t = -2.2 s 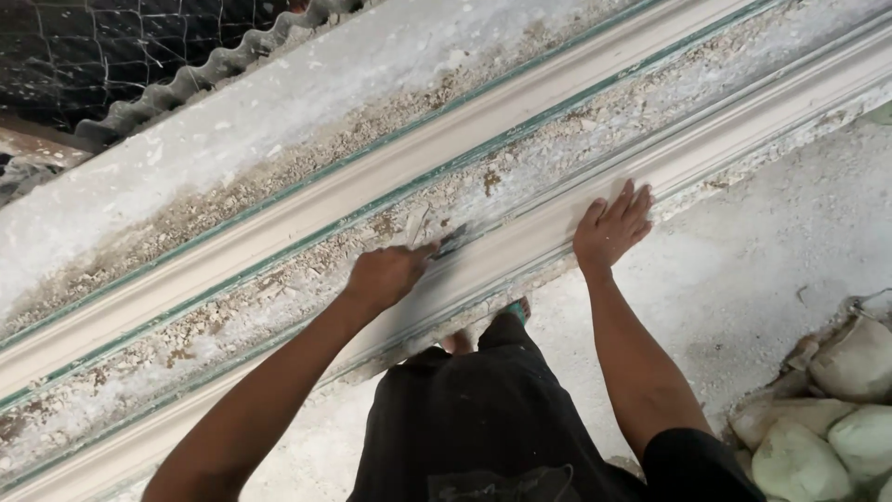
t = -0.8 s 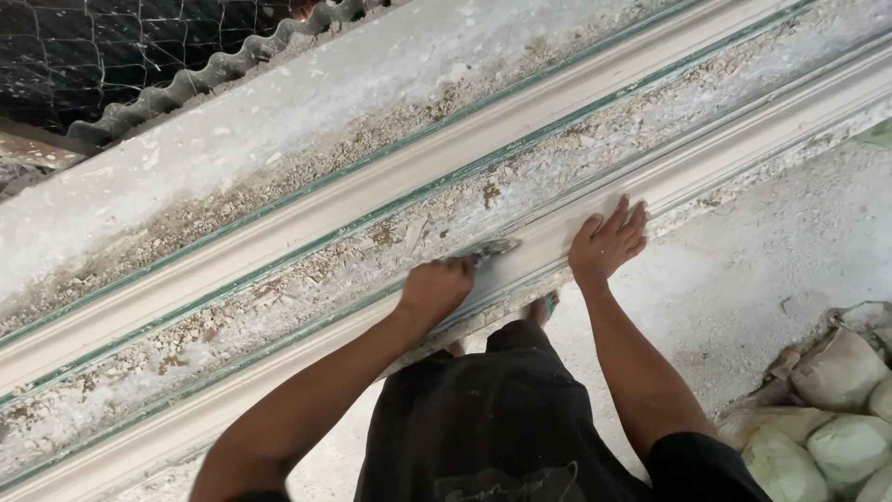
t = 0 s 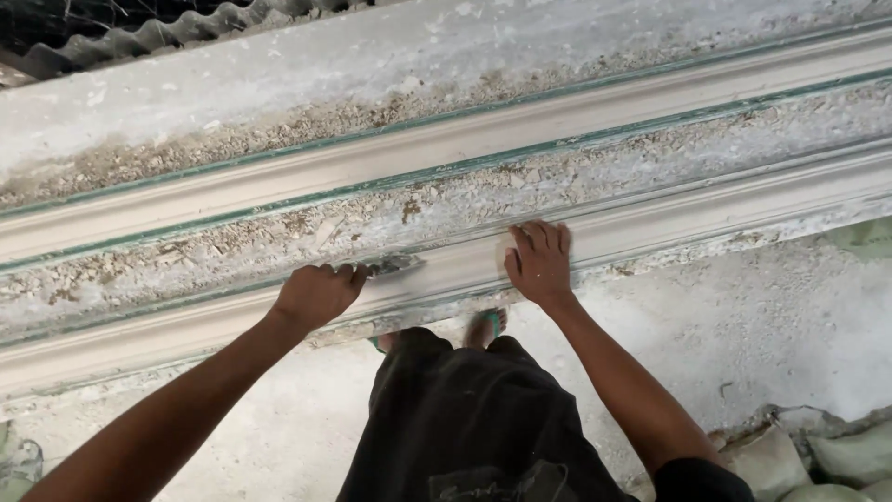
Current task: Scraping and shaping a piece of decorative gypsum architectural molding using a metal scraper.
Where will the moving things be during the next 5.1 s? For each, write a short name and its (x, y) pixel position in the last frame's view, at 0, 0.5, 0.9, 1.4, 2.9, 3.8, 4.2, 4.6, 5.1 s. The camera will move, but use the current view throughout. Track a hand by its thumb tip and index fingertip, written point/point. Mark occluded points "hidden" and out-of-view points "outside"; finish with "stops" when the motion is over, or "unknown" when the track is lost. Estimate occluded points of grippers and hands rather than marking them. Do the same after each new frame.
metal scraper: (387, 265) (436, 261) (472, 254) (475, 251) (499, 245) (536, 239) (553, 237) (565, 234) (550, 237)
left hand: (342, 278)/(359, 267) (396, 274)/(408, 267) (437, 262)/(445, 264) (446, 260)/(444, 266) (458, 265)/(473, 251) (504, 252)/(517, 244) (512, 248)/(529, 241) (529, 245)/(543, 238) (509, 253)/(527, 243)
right hand: (506, 248)/(510, 226) (509, 250)/(511, 230) (510, 252)/(512, 233) (516, 253)/(525, 223) (584, 232)/(589, 215) (588, 232)/(598, 209) (629, 223)/(639, 205) stops

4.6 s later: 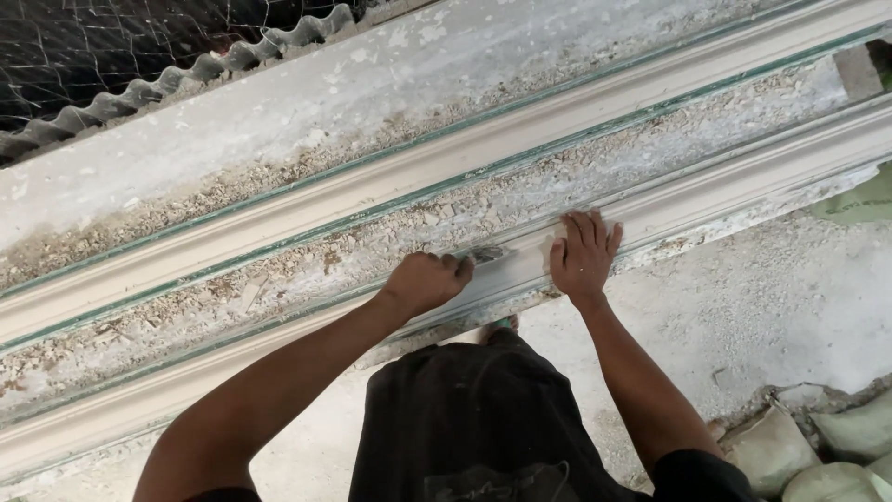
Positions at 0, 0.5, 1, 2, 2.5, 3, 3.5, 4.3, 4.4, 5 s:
metal scraper: (484, 255) (470, 260) (509, 245) (429, 257) (344, 291) (536, 218) (502, 247) (522, 238) (514, 239) (535, 232)
left hand: (449, 271)/(463, 263) (430, 281)/(448, 269) (474, 263)/(493, 250) (409, 276)/(406, 264) (325, 310)/(325, 299) (518, 236)/(511, 227) (462, 273)/(487, 259) (490, 261)/(508, 250) (480, 266)/(501, 252) (502, 256)/(522, 247)
right hand: (557, 238)/(561, 216) (555, 237)/(559, 216) (555, 237)/(558, 216) (552, 240)/(563, 213) (556, 240)/(567, 214) (557, 242)/(569, 215) (566, 233)/(573, 211) (576, 231)/(581, 204) (587, 229)/(586, 203) (582, 230)/(594, 200)

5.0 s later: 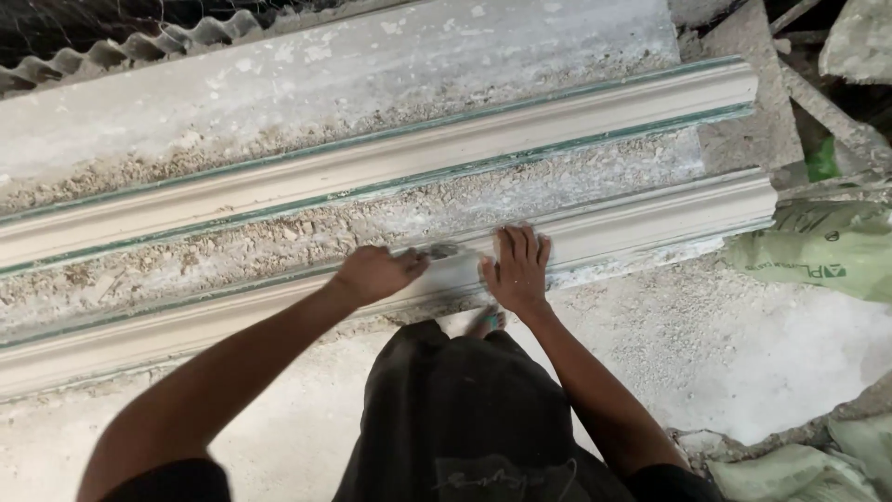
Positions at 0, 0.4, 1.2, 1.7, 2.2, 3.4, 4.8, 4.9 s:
metal scraper: (436, 251) (457, 246) (446, 249) (488, 237) (467, 248) (315, 261) (476, 227) (462, 225)
left hand: (398, 270)/(421, 263) (416, 261)/(440, 254) (401, 269)/(428, 258) (437, 256)/(463, 248) (426, 267)/(451, 259) (282, 283)/(299, 260) (462, 237)/(481, 216) (433, 241)/(455, 229)
right hand: (481, 257)/(499, 229) (486, 255)/(500, 227) (497, 255)/(515, 225) (499, 256)/(523, 224) (523, 250)/(551, 220) (518, 249)/(544, 216) (523, 266)/(550, 228) (525, 258)/(550, 223)

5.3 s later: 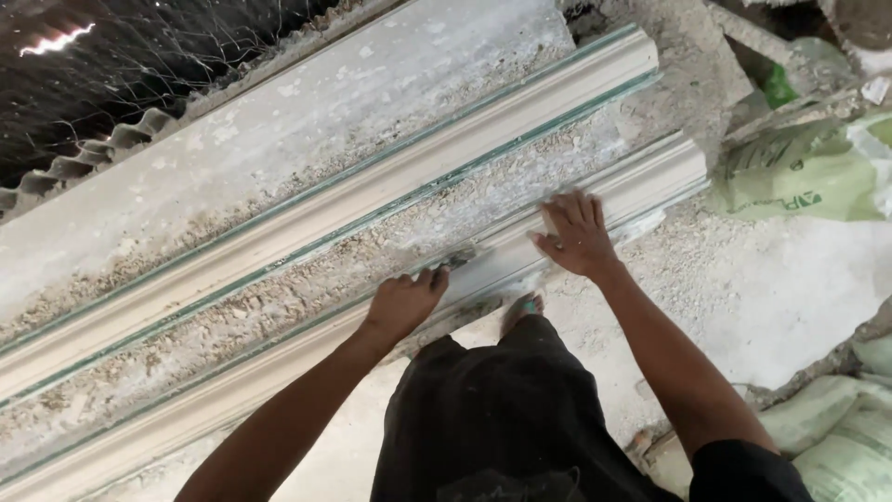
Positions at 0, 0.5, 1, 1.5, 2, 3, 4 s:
metal scraper: (456, 259) (465, 257) (451, 266) (508, 233) (504, 241) (457, 244) (490, 228)
left hand: (425, 286)/(444, 270) (434, 278)/(449, 266) (414, 289)/(433, 278) (473, 255)/(490, 243) (472, 261)/(487, 249) (438, 264)/(441, 251) (476, 241)/(474, 226)
right hand: (535, 239)/(543, 204) (537, 240)/(545, 204) (536, 247)/(547, 206) (538, 246)/(550, 204) (541, 247)/(550, 203) (579, 226)/(596, 183) (581, 230)/(605, 185)

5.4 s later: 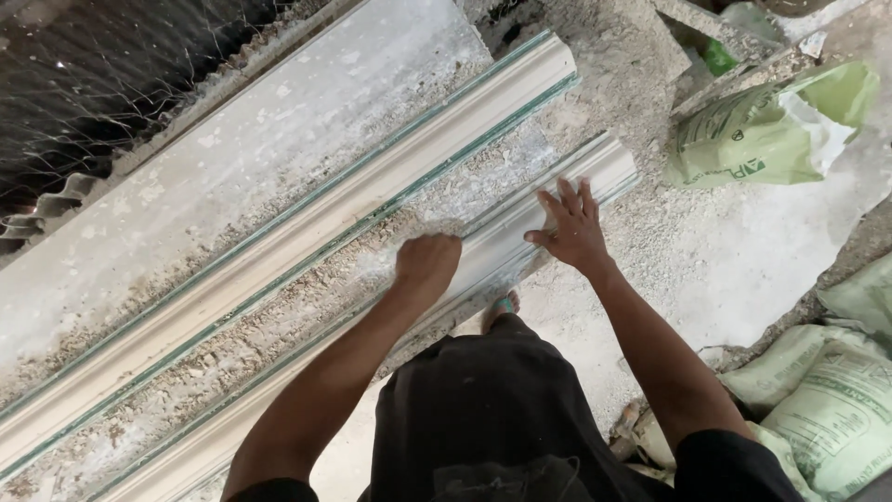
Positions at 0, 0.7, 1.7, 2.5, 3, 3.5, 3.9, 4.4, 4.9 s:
metal scraper: (461, 234) (458, 231) (449, 243) (476, 223) (463, 233) (492, 216) (501, 211) (518, 194) (530, 193)
left hand: (452, 254)/(453, 246) (436, 244)/(444, 234) (427, 262)/(433, 249) (457, 248)/(463, 237) (440, 246)/(446, 243) (474, 238)/(479, 226) (480, 230)/(485, 222) (497, 223)/(505, 203) (502, 213)/(511, 206)
right hand: (521, 239)/(537, 193) (527, 240)/(536, 191) (522, 244)/(531, 194) (518, 239)/(529, 189) (522, 241)/(533, 189) (515, 246)/(528, 193) (513, 245)/(529, 193) (595, 189)/(636, 138) (602, 181)/(639, 134)

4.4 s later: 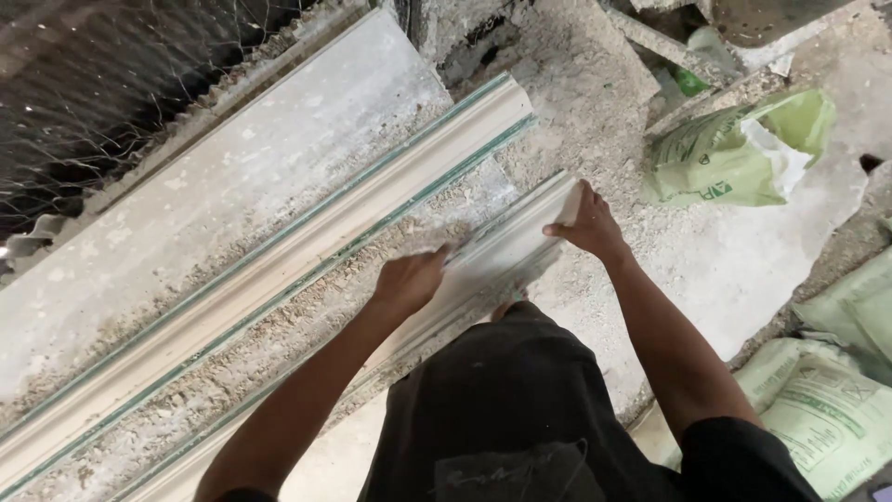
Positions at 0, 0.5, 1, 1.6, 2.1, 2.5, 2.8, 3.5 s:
metal scraper: (459, 244) (468, 245) (514, 217) (522, 214) (565, 179) (541, 187) (396, 281) (478, 222)
left hand: (438, 275)/(448, 252) (442, 266)/(450, 259) (489, 243)/(492, 234) (500, 232)/(503, 229) (547, 210)/(544, 199) (520, 214)/(518, 222) (377, 304)/(372, 297) (462, 242)/(456, 240)

